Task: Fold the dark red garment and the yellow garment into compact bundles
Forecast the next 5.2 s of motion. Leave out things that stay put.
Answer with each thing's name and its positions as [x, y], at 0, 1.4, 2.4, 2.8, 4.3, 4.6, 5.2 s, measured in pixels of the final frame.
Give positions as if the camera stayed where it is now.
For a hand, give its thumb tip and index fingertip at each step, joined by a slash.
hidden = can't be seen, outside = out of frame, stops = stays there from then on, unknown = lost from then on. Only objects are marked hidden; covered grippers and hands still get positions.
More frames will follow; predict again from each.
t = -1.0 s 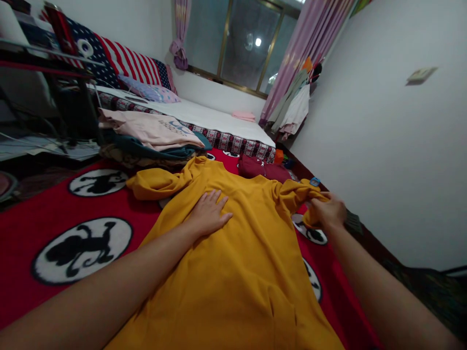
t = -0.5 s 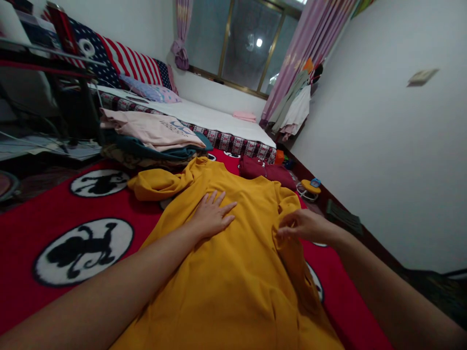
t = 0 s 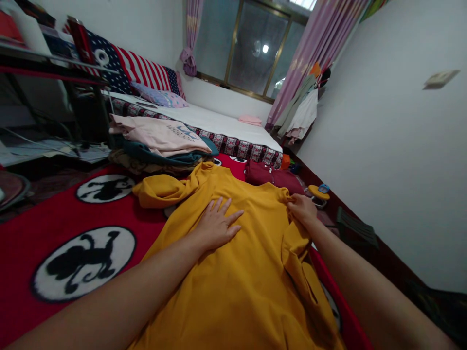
yellow long-sleeved garment: [237, 253] [232, 263] [219, 255] [222, 259] [257, 263] [256, 258] [256, 242]
left hand: [240, 227]/[243, 211] [241, 226]/[238, 209] [150, 197]/[152, 192] [170, 109]/[167, 121] outside [253, 230]/[248, 209] [254, 235]/[245, 212]
right hand: [290, 203]/[290, 199] [262, 243]/[262, 248] [237, 228]/[234, 226] [240, 227]/[235, 226] [258, 208]/[257, 200] [265, 205]/[260, 201] [250, 184]/[246, 174]

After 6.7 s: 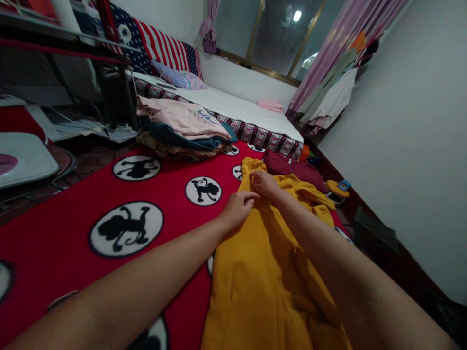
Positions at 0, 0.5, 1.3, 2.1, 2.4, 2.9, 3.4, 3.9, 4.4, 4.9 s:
yellow long-sleeved garment: [269, 243] [271, 253] [272, 247] [270, 248] [269, 248] [272, 253] [275, 257] [267, 244] [267, 240] [266, 237]
left hand: [253, 202]/[261, 199] [237, 190]/[243, 184] [266, 228]/[265, 208] [266, 227]/[266, 208] [264, 221]/[263, 204] [256, 197]/[256, 189] [244, 183]/[246, 184] [270, 227]/[274, 215] [264, 225]/[275, 224] [260, 214]/[268, 214]
right hand: [252, 180]/[248, 177] [273, 286]/[243, 268] [315, 206]/[305, 198] unknown

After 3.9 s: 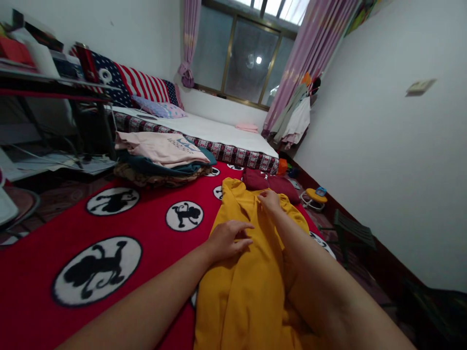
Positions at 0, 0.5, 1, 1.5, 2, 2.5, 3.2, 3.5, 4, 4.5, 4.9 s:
yellow long-sleeved garment: [252, 261] [252, 256] [250, 253] [253, 258] [256, 256] [255, 255] [257, 277] [259, 281] [264, 279] [260, 274] [257, 275]
left hand: [251, 242]/[254, 229] [245, 241]/[255, 239] [240, 230]/[248, 229] [221, 206]/[221, 200] [242, 192]/[241, 186] [247, 181]/[244, 179] [229, 271]/[245, 258] [214, 331]/[242, 319] outside [251, 252]/[258, 243] [253, 252]/[259, 238]
right hand: [260, 197]/[257, 198] [259, 184]/[259, 185] [243, 192]/[239, 190] [232, 224]/[234, 222] [232, 228]/[232, 229] [236, 222]/[233, 221] [244, 221]/[243, 213] [271, 283]/[257, 270] [281, 337]/[266, 345] [259, 259]/[254, 257] [282, 258]/[273, 250]

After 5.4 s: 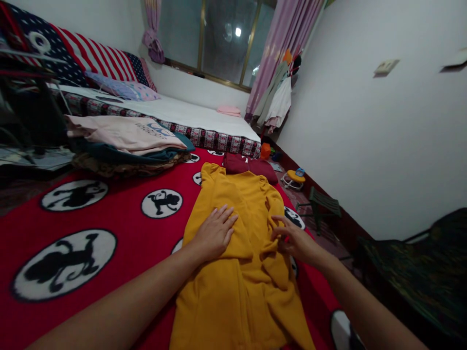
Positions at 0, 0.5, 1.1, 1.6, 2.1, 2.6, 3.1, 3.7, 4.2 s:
yellow long-sleeved garment: [235, 248] [234, 250] [231, 251] [227, 252] [225, 251] [222, 239] [221, 230] [220, 243] [221, 245]
left hand: [232, 230]/[238, 217] [241, 245]/[248, 244] [224, 219]/[234, 208] [204, 193]/[207, 191] unknown
right hand: [281, 245]/[271, 242] [296, 150]/[288, 151] [283, 269]/[281, 248] [289, 293]/[285, 283] [264, 283]/[257, 279] [253, 210]/[250, 210] [238, 183]/[235, 175] [238, 195]/[239, 186] [244, 208]/[244, 198]

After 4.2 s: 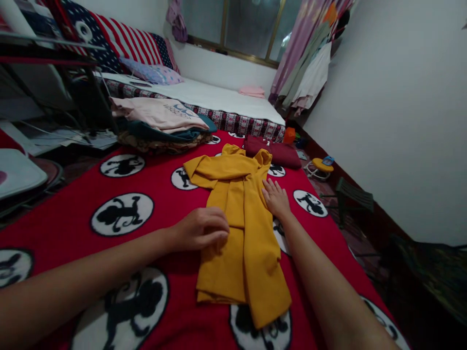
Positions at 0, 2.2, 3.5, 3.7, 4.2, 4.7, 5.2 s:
right hand: [263, 190]/[263, 180] [251, 199]/[247, 193] unknown

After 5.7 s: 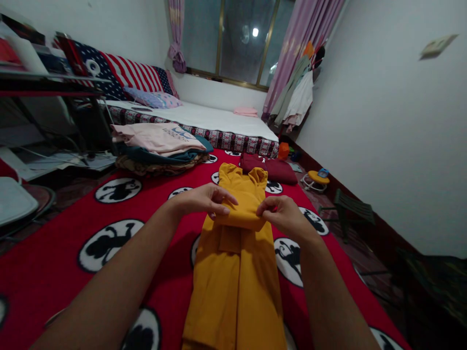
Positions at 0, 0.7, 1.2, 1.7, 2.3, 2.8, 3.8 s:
left hand: [232, 215]/[238, 208] [243, 222]/[247, 205] [223, 200]/[227, 193] [220, 200]/[219, 196] [225, 194]/[224, 191] [223, 194]/[223, 194] [222, 194]/[225, 191]
right hand: [265, 214]/[256, 216] [252, 223]/[249, 218] [254, 211]/[254, 217] [256, 209]/[255, 212] [235, 215]/[233, 215] [207, 260]/[205, 261] [231, 218]/[227, 218]

